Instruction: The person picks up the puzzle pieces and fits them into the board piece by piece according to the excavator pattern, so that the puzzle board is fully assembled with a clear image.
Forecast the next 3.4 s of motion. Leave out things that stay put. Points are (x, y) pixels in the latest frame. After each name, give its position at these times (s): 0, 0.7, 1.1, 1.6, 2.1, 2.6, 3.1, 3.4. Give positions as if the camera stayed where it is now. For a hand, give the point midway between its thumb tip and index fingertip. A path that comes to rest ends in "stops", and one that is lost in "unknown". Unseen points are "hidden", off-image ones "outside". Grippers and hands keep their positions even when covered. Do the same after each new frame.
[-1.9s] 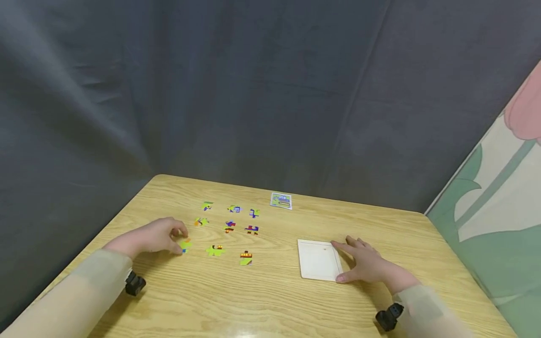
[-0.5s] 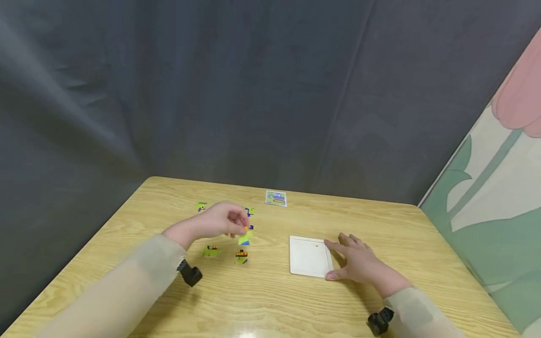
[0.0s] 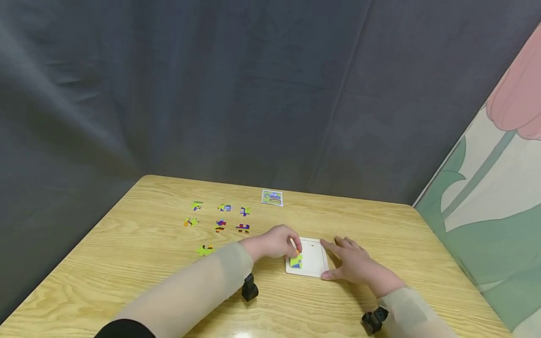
left hand: (304, 254) (301, 262) (301, 263) (299, 260) (220, 245) (211, 253) stops

